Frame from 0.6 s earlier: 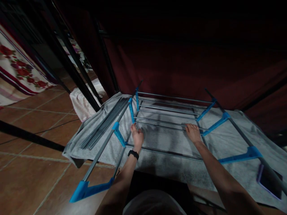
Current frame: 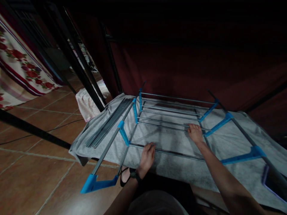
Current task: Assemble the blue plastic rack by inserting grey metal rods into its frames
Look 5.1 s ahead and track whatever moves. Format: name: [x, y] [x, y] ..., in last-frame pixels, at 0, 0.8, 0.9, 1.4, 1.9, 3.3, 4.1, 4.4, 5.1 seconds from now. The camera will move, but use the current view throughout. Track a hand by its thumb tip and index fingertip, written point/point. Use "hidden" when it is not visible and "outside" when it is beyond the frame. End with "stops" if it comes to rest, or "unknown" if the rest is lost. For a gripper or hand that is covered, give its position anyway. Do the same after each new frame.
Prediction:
right hand: [190, 129]/[188, 125] [190, 131]/[188, 123] [190, 130]/[188, 124] [191, 127]/[187, 125] [191, 125]/[188, 124] [190, 130]/[188, 123] [190, 130]/[188, 123] [190, 131]/[188, 123] [176, 143]/[176, 136]

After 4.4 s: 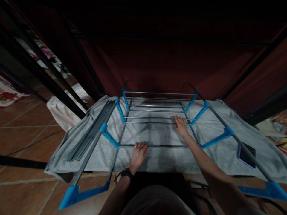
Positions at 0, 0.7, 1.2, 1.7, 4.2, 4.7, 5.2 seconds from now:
left hand: [148, 149]/[149, 147] [146, 150]/[149, 145] [143, 187]/[149, 185] [84, 181]/[87, 179] unknown
right hand: [176, 125]/[174, 117] [165, 138]/[164, 132] [165, 139]/[164, 132] [165, 139]/[165, 132] [163, 138]/[164, 132] [165, 137]/[164, 132] [183, 131]/[181, 125]

